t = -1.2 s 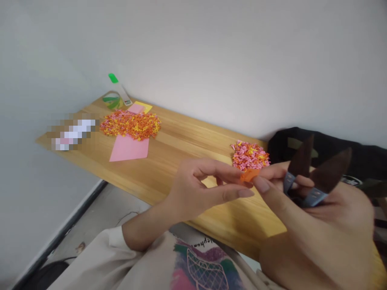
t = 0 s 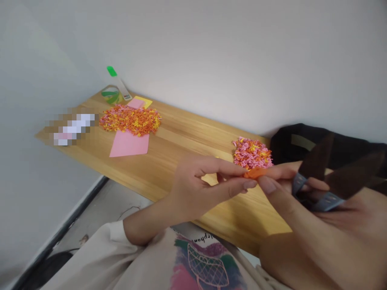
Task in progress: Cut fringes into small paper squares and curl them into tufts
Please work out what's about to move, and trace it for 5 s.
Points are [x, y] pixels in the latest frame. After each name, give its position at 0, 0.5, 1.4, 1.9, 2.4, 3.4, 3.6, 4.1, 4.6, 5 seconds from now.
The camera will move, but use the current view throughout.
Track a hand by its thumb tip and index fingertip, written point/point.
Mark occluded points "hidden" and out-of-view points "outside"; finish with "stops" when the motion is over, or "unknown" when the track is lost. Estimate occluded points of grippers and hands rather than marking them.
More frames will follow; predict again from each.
blue-handled thread snips: [316, 190] [322, 192] [325, 193] [324, 193] [326, 194] [329, 197] [330, 198] [329, 197] [322, 196] [319, 198]
left hand: [265, 185]/[256, 180] [256, 185]/[253, 178] [257, 183]/[257, 181] [262, 191]/[258, 178] [243, 174]/[252, 175] [246, 178]/[264, 185] [247, 178]/[259, 184] [253, 181]/[257, 182] [254, 187]/[265, 180] [259, 185]/[260, 185]

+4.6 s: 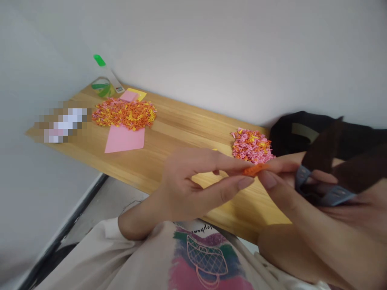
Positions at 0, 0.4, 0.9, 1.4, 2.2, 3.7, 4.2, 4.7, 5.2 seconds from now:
blue-handled thread snips: [322, 185] [318, 188] [261, 150] [230, 194] [239, 192] stops
small fringed orange paper piece: [254, 169] [254, 170] [213, 147] [213, 180] [295, 206] [216, 137] [245, 156] [239, 166] [233, 163]
left hand: [252, 180]/[264, 173] [257, 178]/[259, 177] [224, 153]/[214, 154] [215, 179]/[214, 188] [288, 208]/[298, 206] [212, 133]/[216, 139] [246, 161]/[237, 161] [235, 173]/[234, 168] [228, 167]/[230, 166]
right hand: [260, 171]/[262, 174] [262, 174]/[263, 179] [245, 155]/[249, 138] [228, 197]/[227, 185] [308, 216]/[304, 221] [220, 144]/[214, 139] [246, 161]/[244, 161] [238, 172]/[239, 165] [233, 170]/[234, 161]

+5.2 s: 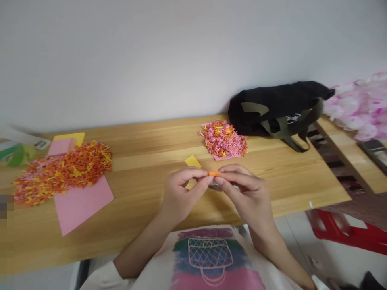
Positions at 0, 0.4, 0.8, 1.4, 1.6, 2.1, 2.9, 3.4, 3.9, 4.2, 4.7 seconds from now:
small fringed orange paper piece: [213, 174] [214, 174] [213, 174] [216, 175] [217, 174] [218, 176] [218, 177] [218, 177] [219, 186] [220, 190] [217, 192]
left hand: [211, 179]/[212, 177] [214, 180]/[216, 177] [215, 180]/[214, 179] [216, 179]/[216, 180] [218, 178]/[216, 180] [223, 183]/[219, 181] [220, 181]/[216, 183] [220, 180]/[215, 182] [222, 188]/[214, 183] [226, 194]/[216, 187] [226, 197]/[218, 188]
right hand: [216, 180]/[213, 175] [217, 179]/[213, 173] [217, 179]/[213, 176] [219, 181]/[215, 176] [219, 180]/[215, 176] [221, 181]/[218, 177] [222, 183]/[218, 180] [222, 185]/[216, 180] [223, 197]/[220, 186] [224, 202]/[220, 192] [230, 220]/[220, 196]

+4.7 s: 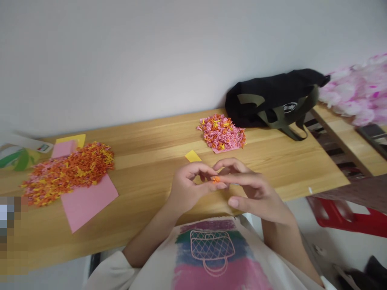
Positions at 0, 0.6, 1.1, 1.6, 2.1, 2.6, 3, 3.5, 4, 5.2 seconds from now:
blue-handled thread snips: [236, 181] [236, 181] [236, 181] [236, 181] [236, 181] [236, 181] [236, 181] [236, 181] [225, 178] [192, 165]
small fringed orange paper piece: [216, 180] [218, 202] [213, 212] [194, 185] [101, 167] hidden hidden hidden hidden hidden
left hand: [225, 185]/[217, 177] [234, 207]/[230, 190] [245, 227]/[237, 203] [223, 182]/[212, 171] [125, 163]/[118, 162] [126, 156]/[128, 154] [183, 182]/[182, 172] [179, 176]/[182, 171] [180, 173]/[182, 170] [180, 172]/[182, 169]
right hand: [229, 203]/[218, 181] [227, 233]/[215, 206] [216, 255]/[200, 212] [185, 223]/[193, 163] [196, 163]/[197, 146] [200, 159]/[196, 158] [202, 158]/[198, 161] [202, 159]/[198, 161] [226, 179]/[224, 171] [186, 173]/[185, 175]

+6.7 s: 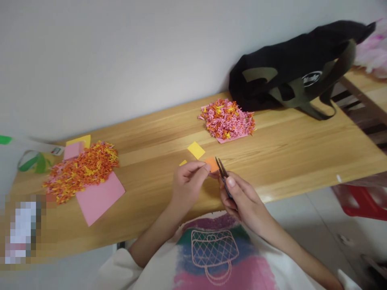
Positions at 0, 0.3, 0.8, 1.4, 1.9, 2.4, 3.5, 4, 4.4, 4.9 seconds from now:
blue-handled thread snips: [224, 176] [223, 177] [222, 177] [221, 178] [220, 181] [220, 182] [219, 183] [227, 184] [232, 177] hidden
small orange paper square: [212, 164] [212, 167] [212, 168] [211, 169] [209, 169] [210, 170] [211, 171] [208, 164] [202, 166] [197, 170]
left hand: [210, 165]/[215, 177] [210, 168]/[217, 177] [210, 169]/[217, 178] [209, 169]/[216, 180] [208, 171]/[214, 183] [210, 171]/[216, 185] [210, 175]/[215, 188] [205, 168]/[213, 182] [201, 171]/[203, 189] [190, 172]/[191, 194]
right hand: [225, 176]/[223, 190] [222, 179]/[224, 197] [221, 181]/[222, 196] [220, 182]/[223, 199] [221, 186]/[223, 204] [220, 187]/[224, 206] [218, 189]/[226, 208] [230, 189]/[229, 206] [205, 175]/[201, 172] unknown

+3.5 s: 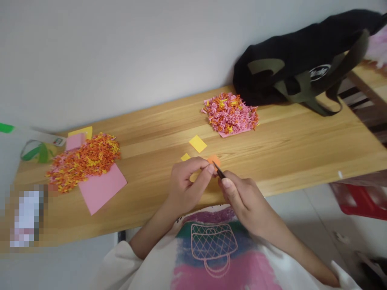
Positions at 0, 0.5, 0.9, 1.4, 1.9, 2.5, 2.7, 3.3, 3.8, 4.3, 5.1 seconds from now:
blue-handled thread snips: [221, 174] [229, 174] [234, 161] hidden [191, 168] [185, 159] [190, 156] [200, 152] [197, 152] [232, 162] hidden
small orange paper square: [213, 162] [210, 155] [206, 154] [203, 152] [151, 143] [162, 147] [168, 142] [178, 136] [176, 138] [158, 157] [197, 179]
left hand: [212, 166]/[217, 179] [207, 159]/[215, 173] [204, 160]/[205, 178] [196, 153]/[195, 178] [142, 140]/[162, 160] [157, 142]/[169, 156] [164, 139]/[176, 153] [172, 133]/[184, 146] [173, 134]/[183, 149] [155, 153]/[162, 162] [196, 181]/[194, 188]
right hand: [220, 180]/[227, 198] [232, 180]/[230, 197] [208, 164]/[204, 161] unknown

